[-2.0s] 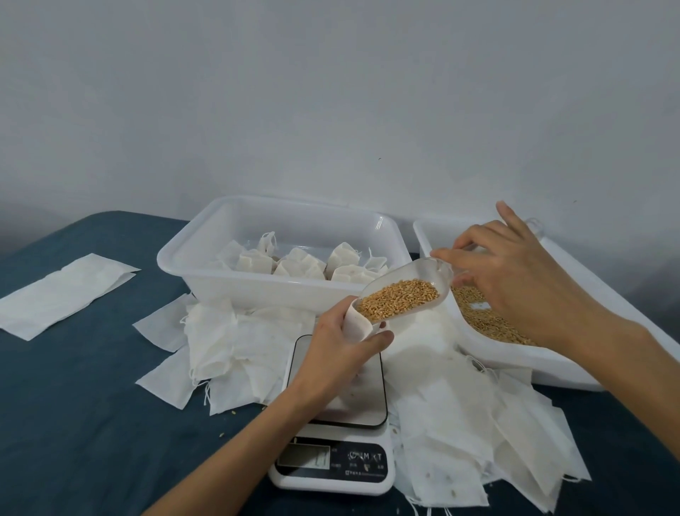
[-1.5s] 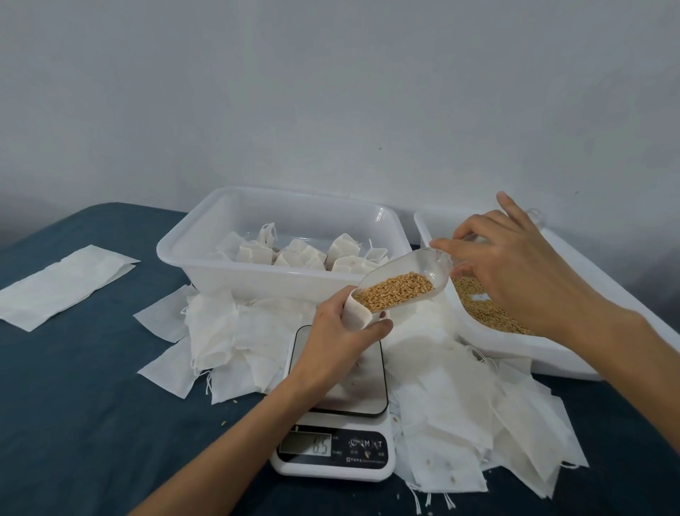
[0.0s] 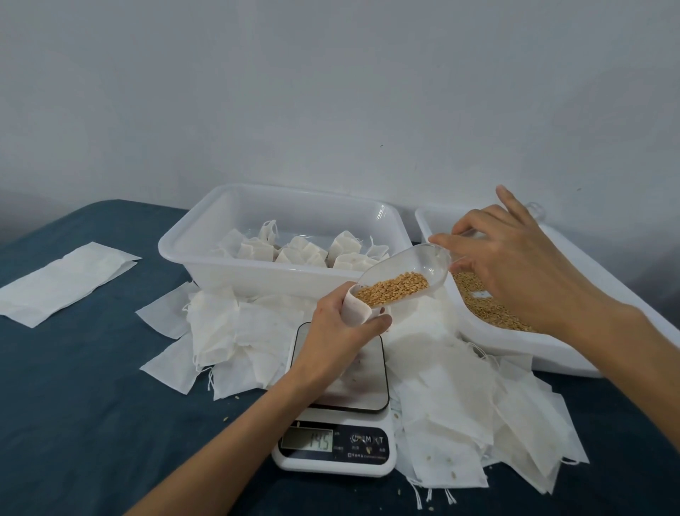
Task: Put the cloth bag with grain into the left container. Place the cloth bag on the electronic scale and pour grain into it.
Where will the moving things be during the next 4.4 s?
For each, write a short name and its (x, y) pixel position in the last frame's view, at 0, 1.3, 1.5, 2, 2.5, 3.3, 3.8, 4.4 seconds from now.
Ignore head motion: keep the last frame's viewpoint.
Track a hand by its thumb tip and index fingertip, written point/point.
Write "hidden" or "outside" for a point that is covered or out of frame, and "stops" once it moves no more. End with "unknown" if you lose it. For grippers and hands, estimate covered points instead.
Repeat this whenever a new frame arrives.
clear plastic scoop: (410, 273) (410, 272) (410, 273) (409, 272) (409, 278) (485, 302) stops
white drawstring cloth bag: (357, 311) (357, 311) (357, 311) (355, 311) (355, 310) (355, 319) (336, 227) (322, 236)
left hand: (390, 313)/(381, 296) (389, 314)/(380, 297) (389, 315)/(381, 297) (388, 314)/(380, 298) (387, 313)/(380, 300) (358, 285)/(373, 292) (343, 200)/(352, 204) (315, 211)/(322, 221)
right hand: (464, 260)/(443, 235) (465, 259)/(442, 234) (464, 259)/(441, 234) (463, 257)/(441, 233) (464, 266)/(442, 250) (515, 303)/(519, 305) (393, 291)/(386, 293) (399, 297)/(392, 300)

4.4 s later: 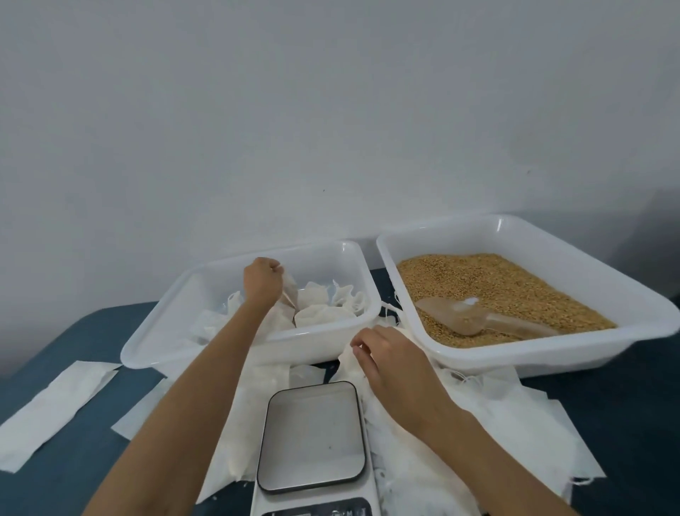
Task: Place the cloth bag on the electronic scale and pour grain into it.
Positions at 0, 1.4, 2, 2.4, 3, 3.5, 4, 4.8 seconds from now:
white drawstring cloth bag: hidden (404, 396) (336, 348) (330, 366) (332, 355) (324, 353) stops
left hand: (273, 272)/(281, 280) (390, 399)/(397, 405) (312, 354)/(304, 370) (327, 363)/(333, 372) (322, 361)/(325, 358) (310, 364)/(313, 348) (310, 360)/(311, 345) (298, 352)/(299, 336)
right hand: (357, 343)/(354, 347) (378, 297)/(362, 306) (353, 339)/(358, 319) (330, 353)/(339, 352) (342, 337)/(340, 342) (346, 342)/(349, 339) (346, 344)/(349, 351) (337, 349)/(368, 382)

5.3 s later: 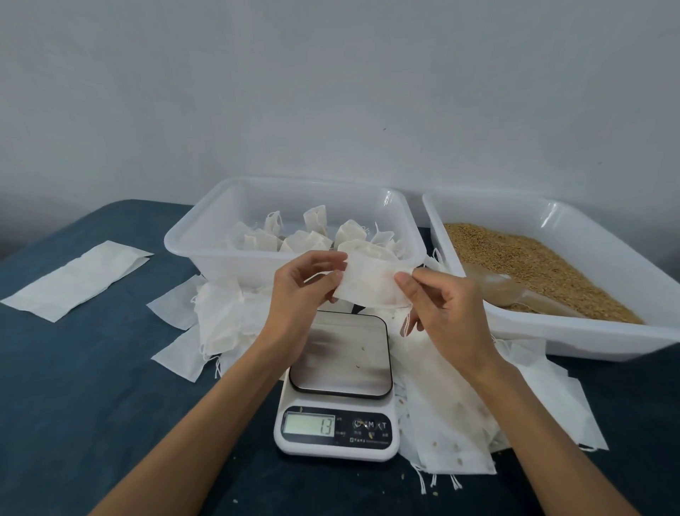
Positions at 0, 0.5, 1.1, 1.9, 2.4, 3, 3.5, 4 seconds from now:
clear plastic scoop: (496, 287) (496, 287) (496, 287) (505, 262) (493, 265) (514, 249) (421, 273) (411, 271)
white drawstring cloth bag: (372, 280) (370, 280) (368, 306) (353, 296) (351, 295) (350, 291) (351, 300) (356, 303)
left hand: (338, 275)/(346, 261) (342, 274)/(344, 259) (394, 322)/(391, 282) (384, 303)/(377, 290) (381, 304)/(374, 288) (383, 301)/(375, 284) (382, 305)/(376, 291) (385, 309)/(379, 288)
right hand: (398, 275)/(409, 305) (393, 281)/(419, 315) (391, 245)/(378, 277) (531, 281)/(540, 283) (519, 271)/(520, 271) (540, 268)/(542, 264) (467, 277)/(446, 255) (470, 263)/(441, 241)

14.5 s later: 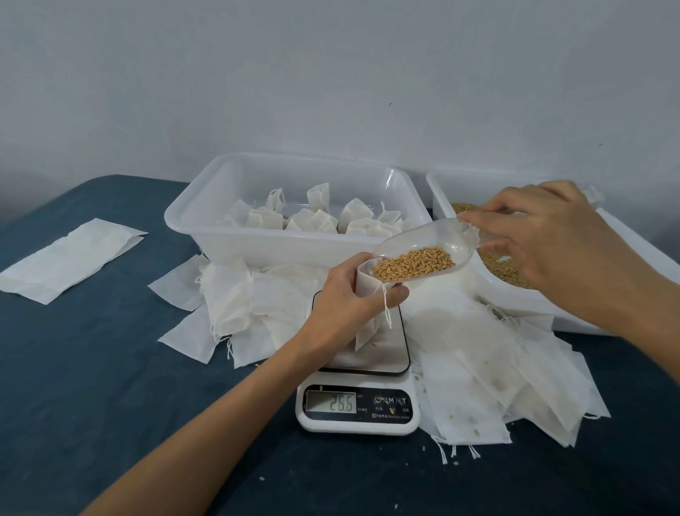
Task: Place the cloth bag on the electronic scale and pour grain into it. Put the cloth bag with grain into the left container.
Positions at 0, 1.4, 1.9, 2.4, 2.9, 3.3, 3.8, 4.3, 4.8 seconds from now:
clear plastic scoop: (429, 252) (502, 268) stops
white drawstring cloth bag: (370, 294) (357, 256) (299, 200) (293, 199) (287, 198) stops
white drawstring cloth bag: hidden hidden hidden hidden hidden (420, 281) (416, 281) (396, 295) (395, 302)
left hand: (406, 285)/(398, 267) (365, 220)/(383, 230) (292, 184)/(296, 194) (343, 188)/(340, 176) (465, 368)/(485, 347) (391, 277)/(391, 289) (405, 285)/(387, 292) (392, 283)/(394, 287) (404, 288)/(402, 284)
right hand: (496, 246)/(469, 221) (435, 260)/(426, 254) (420, 282)/(407, 277) (490, 236)/(467, 229) (512, 228)/(485, 222) (435, 266)/(417, 255) (411, 280)/(434, 297) (402, 287)/(416, 282) (394, 297)/(415, 284)

